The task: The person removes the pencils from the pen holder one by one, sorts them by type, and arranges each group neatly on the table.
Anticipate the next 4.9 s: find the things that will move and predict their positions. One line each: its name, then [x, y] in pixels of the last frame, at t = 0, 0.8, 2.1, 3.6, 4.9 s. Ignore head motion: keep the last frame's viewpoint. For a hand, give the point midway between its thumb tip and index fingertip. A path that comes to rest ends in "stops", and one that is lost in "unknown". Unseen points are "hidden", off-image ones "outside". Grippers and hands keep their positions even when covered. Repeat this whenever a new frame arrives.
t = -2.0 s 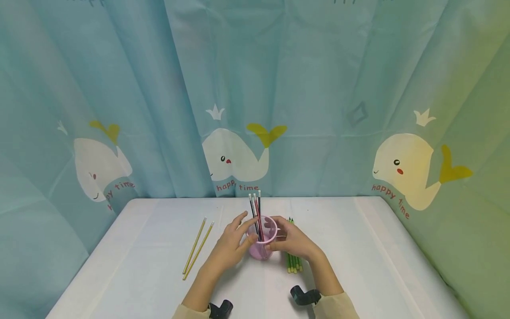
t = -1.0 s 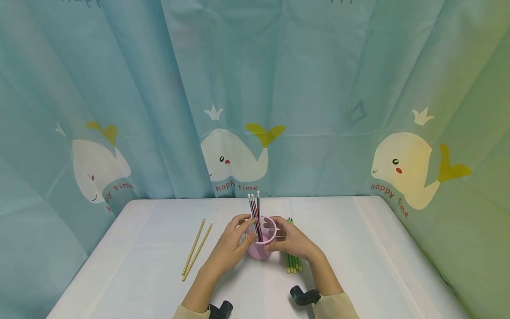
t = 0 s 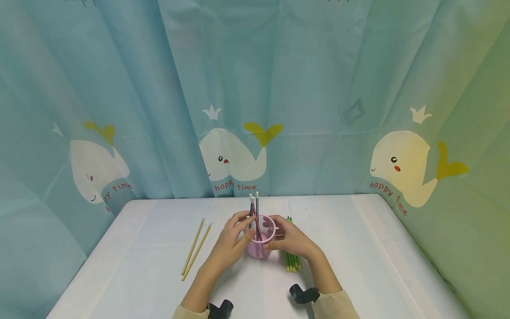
dark blue striped pencil: [252, 223] [247, 217] [220, 211] [201, 220] [210, 242]
left hand: [255, 224] [250, 217] [222, 210] [203, 206] [216, 228]

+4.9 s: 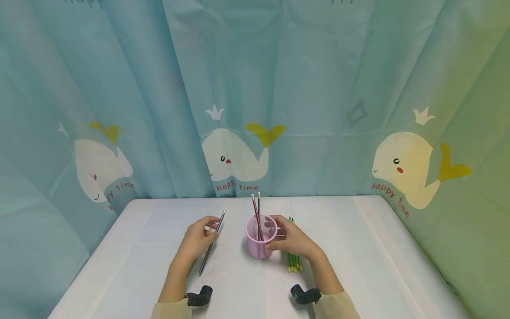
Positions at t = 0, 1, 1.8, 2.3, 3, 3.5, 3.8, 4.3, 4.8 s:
dark blue striped pencil: [212, 241] [211, 253] stops
left hand: [218, 228] [214, 237] [230, 227] [245, 223] [260, 225] stops

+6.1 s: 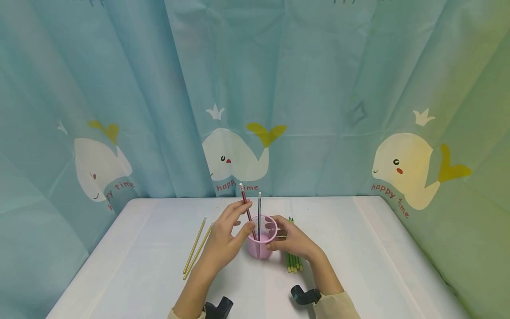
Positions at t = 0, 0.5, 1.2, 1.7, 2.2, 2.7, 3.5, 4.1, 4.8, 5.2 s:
red striped pencil: [249, 214] [235, 207] [211, 208] [203, 213] [198, 217] [192, 224] [189, 235] [188, 241] [191, 247] [191, 247]
left hand: [253, 214] [238, 208] [213, 203] [203, 203] [197, 204] [192, 209] [190, 222] [189, 230] [191, 229] [203, 222]

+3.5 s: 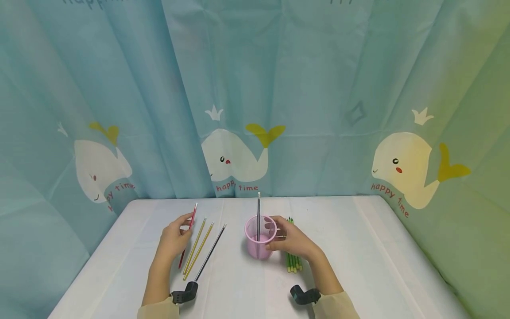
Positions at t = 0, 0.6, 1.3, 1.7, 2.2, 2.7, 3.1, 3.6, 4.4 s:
red striped pencil: [188, 236] [188, 242] [190, 247] stops
left hand: [190, 222] [189, 231] [191, 229] [202, 222] [235, 221] [246, 221] [257, 225] [263, 224] [260, 220]

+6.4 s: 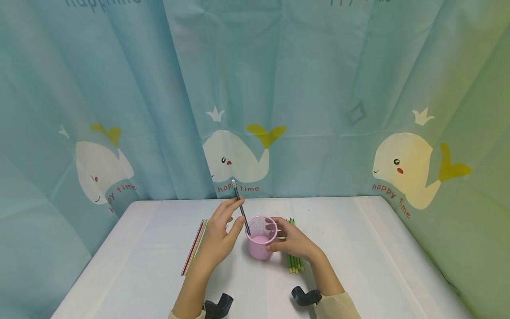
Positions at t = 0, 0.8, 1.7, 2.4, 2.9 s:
black striped pencil: [242, 210] [228, 208] [220, 218] [207, 227] [207, 240]
left hand: [244, 209] [230, 206] [223, 203] [213, 213] [213, 225]

